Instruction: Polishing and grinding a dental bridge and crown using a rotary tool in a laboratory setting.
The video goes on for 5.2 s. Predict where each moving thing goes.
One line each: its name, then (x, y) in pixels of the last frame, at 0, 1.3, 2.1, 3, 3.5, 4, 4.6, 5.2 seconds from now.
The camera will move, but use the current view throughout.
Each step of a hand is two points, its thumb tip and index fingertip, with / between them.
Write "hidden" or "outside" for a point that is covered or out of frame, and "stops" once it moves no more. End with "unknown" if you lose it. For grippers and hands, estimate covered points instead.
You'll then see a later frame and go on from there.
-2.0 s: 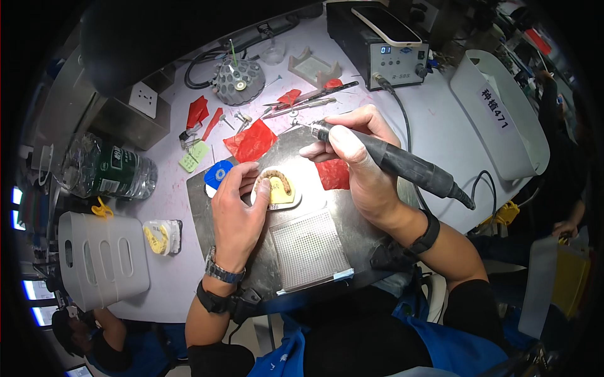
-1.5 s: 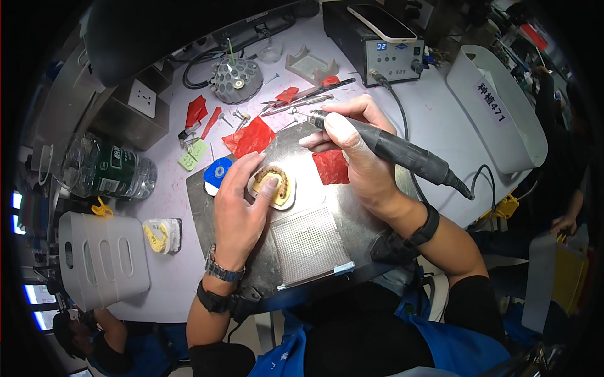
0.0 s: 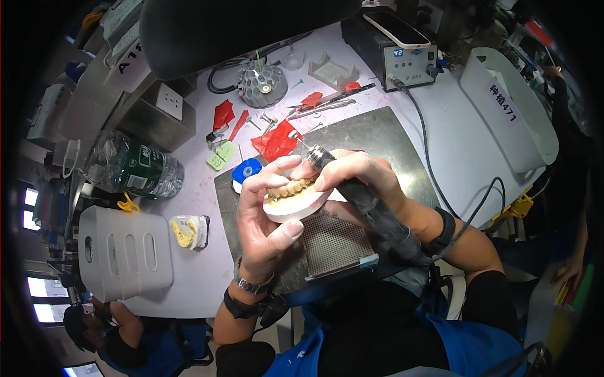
black rotary handpiece: (368, 205) (390, 192) (387, 162) (389, 152) (356, 199) (377, 188) (386, 201) (385, 201)
white and yellow dental model with bridge: (295, 198) (293, 207) (298, 210) (298, 207) (289, 191) (284, 199) (292, 208) (292, 209)
left hand: (299, 229)/(279, 170) (292, 248)/(274, 196) (291, 249)/(275, 196) (293, 248)/(278, 193) (316, 213)/(271, 166) (305, 225)/(280, 175) (324, 227)/(289, 188) (325, 230)/(290, 190)
right hand: (322, 203)/(323, 177) (341, 209)/(343, 181) (349, 176)/(339, 168) (349, 168)/(336, 162) (323, 199)/(318, 177) (328, 197)/(332, 163) (345, 211)/(333, 185) (344, 211)/(336, 187)

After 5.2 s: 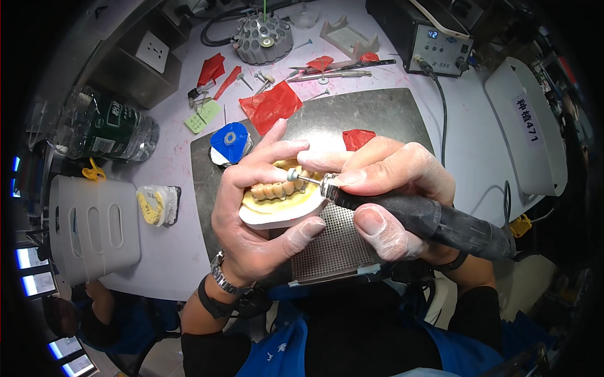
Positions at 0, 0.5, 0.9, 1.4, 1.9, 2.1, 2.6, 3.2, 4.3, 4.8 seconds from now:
black rotary handpiece: (417, 215) (417, 215) (419, 213) (424, 198) (426, 144) (431, 147) (436, 147) (433, 147) (385, 189) (405, 183)
white and yellow dental model with bridge: (283, 199) (283, 200) (283, 200) (284, 204) (287, 200) (289, 204) (290, 201) (274, 183) (293, 185) (286, 180)
right hand: (357, 216)/(354, 182) (359, 224)/(353, 185) (360, 218)/(349, 182) (369, 214)/(353, 171) (370, 160)/(343, 155) (368, 172)/(340, 154) (372, 170)/(343, 159) (364, 109)/(346, 97) (323, 188)/(322, 160) (334, 185)/(335, 150)

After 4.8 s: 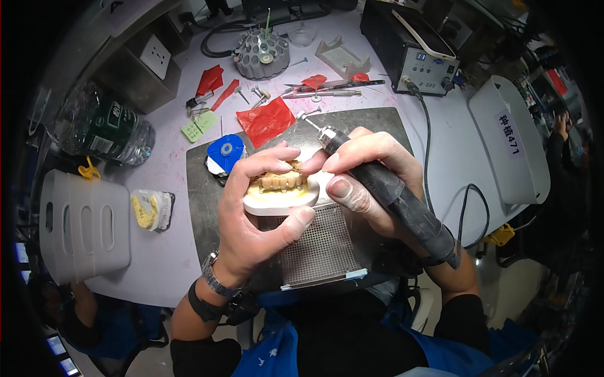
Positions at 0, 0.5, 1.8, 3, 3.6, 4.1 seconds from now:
black rotary handpiece: (391, 192) (398, 210) (376, 208) (409, 176) (404, 162) (405, 160)
white and yellow dental model with bridge: (281, 189) (279, 200) (281, 198) (284, 206) stops
left hand: (307, 214)/(281, 170) (307, 225)/(279, 176) (254, 242)/(263, 165) (284, 245)/(260, 181) (278, 240)/(263, 180) (279, 243)/(266, 184)
right hand: (327, 193)/(329, 162) (350, 219)/(352, 182) (321, 195)/(337, 176) (369, 180)/(349, 163) (366, 168)/(347, 158) (368, 173)/(348, 163)

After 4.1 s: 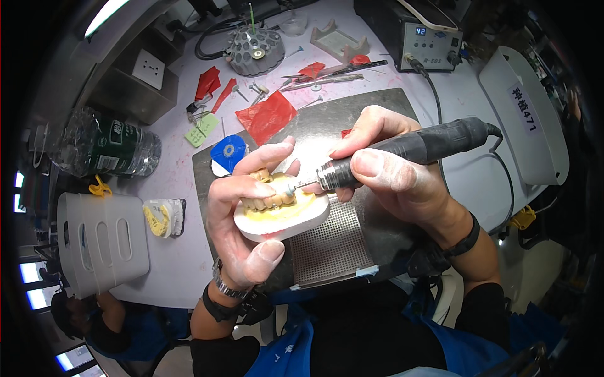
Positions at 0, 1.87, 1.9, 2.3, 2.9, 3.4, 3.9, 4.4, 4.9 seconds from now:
black rotary handpiece: (406, 149) (397, 147) (397, 147) (398, 142) (406, 181) (407, 198) (402, 156) (411, 216) (408, 208)
left hand: (278, 247)/(262, 187) (285, 250)/(266, 190) (286, 251)/(266, 191) (285, 250)/(268, 189) (287, 236)/(258, 179) (292, 237)/(258, 181) stops
right hand: (363, 167)/(343, 157) (358, 164)/(338, 159) (357, 165)/(338, 161) (359, 159)/(339, 157) (352, 193)/(340, 161) (345, 218)/(349, 183) (357, 172)/(339, 160) (336, 222)/(342, 186) (341, 222)/(339, 190)

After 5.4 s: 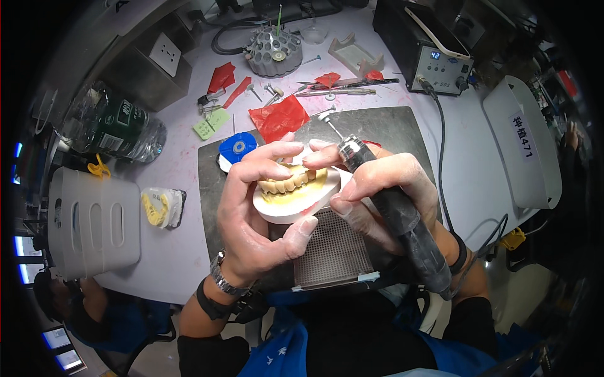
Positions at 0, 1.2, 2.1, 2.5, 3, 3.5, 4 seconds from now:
black rotary handpiece: (394, 209) (419, 206) (411, 218) (412, 214) (419, 187) (420, 177) (422, 174)
white and yellow dental model with bridge: (295, 192) (298, 196) (297, 204) (296, 208) (301, 204) (304, 207) (307, 209)
left hand: (309, 226)/(282, 171) (331, 223)/(302, 168) unknown
right hand: (338, 202)/(345, 182) (382, 211)/(368, 165) (358, 224)/(352, 187) (358, 221)/(355, 185) (371, 187)/(353, 171) (373, 182)/(354, 171) (378, 182)/(355, 170)

